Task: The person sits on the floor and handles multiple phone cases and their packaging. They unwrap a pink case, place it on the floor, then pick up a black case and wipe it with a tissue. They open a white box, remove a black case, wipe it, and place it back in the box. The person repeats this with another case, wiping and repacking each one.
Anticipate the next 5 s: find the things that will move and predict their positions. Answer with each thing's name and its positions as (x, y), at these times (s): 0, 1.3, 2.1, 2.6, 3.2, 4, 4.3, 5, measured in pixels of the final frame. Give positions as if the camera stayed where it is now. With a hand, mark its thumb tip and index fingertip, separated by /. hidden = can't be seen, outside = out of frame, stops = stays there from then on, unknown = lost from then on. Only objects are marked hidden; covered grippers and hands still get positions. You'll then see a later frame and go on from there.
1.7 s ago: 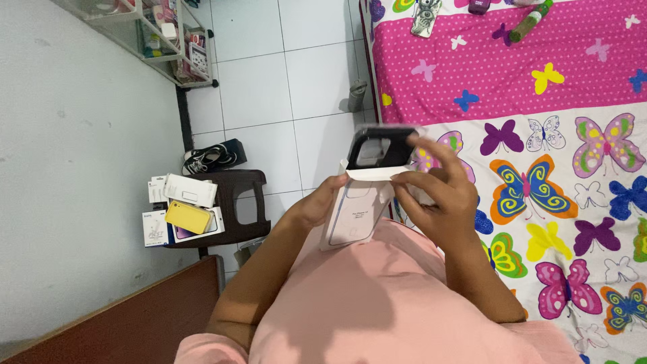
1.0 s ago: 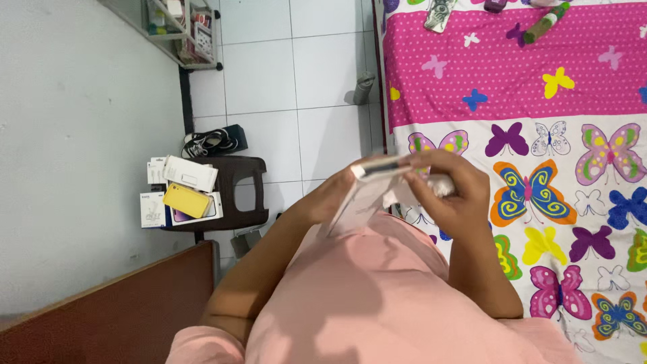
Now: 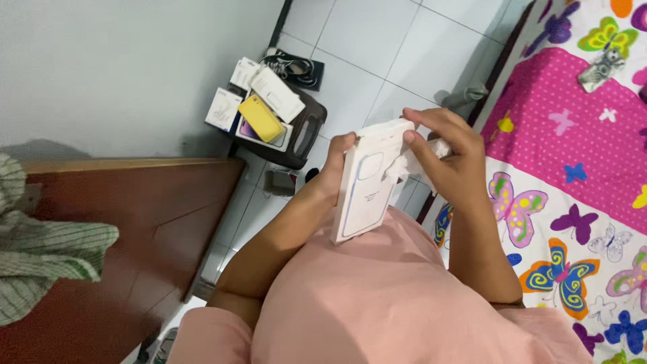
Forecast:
white phone case box: (369, 182) (266, 133) (250, 129) (267, 129) (277, 136) (249, 132) (247, 124) (239, 117)
crumpled white tissue: (429, 153) (328, 154) (330, 153) (315, 177) (294, 148) (310, 112) (308, 120) (276, 116)
white phone case box: (277, 95) (277, 95) (277, 95) (277, 95) (277, 95) (278, 94) (270, 87) (230, 99)
left hand: (350, 131)/(401, 140) (308, 179)/(268, 90) (308, 162)/(261, 98) (302, 176)/(257, 75) (278, 131)/(274, 81) (229, 116)/(226, 121) (232, 111)/(210, 112) (207, 99)/(233, 90)
right hand: (407, 134)/(408, 113) (302, 144)/(304, 115) (306, 142)/(303, 124) (296, 147)/(288, 110) (275, 147)/(281, 110) (297, 114)/(311, 112) (294, 112)/(299, 114) (268, 133)/(272, 115)

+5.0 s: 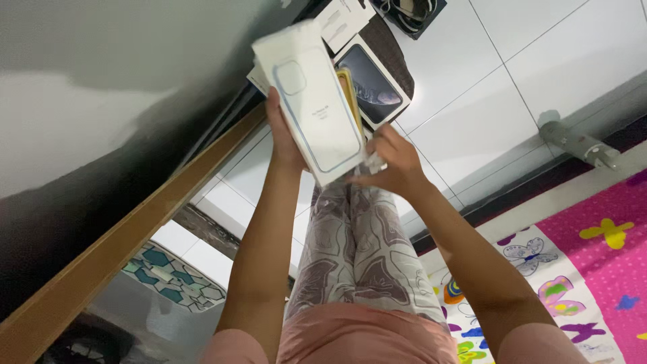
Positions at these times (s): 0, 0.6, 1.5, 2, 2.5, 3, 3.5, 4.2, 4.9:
crumpled white tissue: (374, 162) (373, 129) (372, 85) stops
white phone case box: (311, 106) (350, 130) outside outside outside outside outside outside (255, 216)
black phone case: hidden hidden outside outside outside outside outside outside (378, 133)
left hand: (270, 89)/(317, 71) (285, 100)/(373, 78) outside outside outside outside outside outside (300, 216)/(220, 188)
right hand: (348, 177)/(369, 157) (392, 131)/(402, 104) outside outside outside outside outside outside (424, 152)/(409, 147)

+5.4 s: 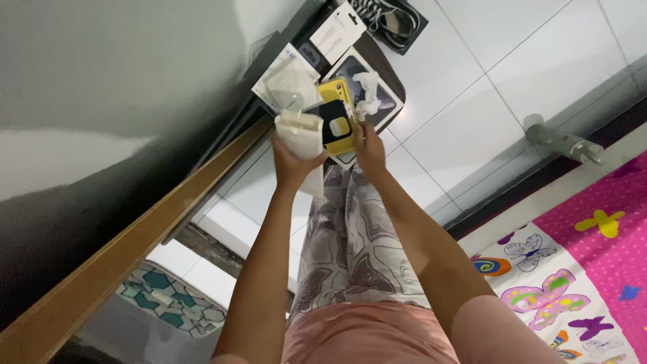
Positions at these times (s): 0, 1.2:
white phone case box: (301, 145) (315, 139)
yellow phone case: (338, 106) (373, 100)
left hand: (326, 154)/(282, 125) (337, 140)/(297, 113)
right hand: (355, 129)/(359, 125) (395, 134)/(399, 124)

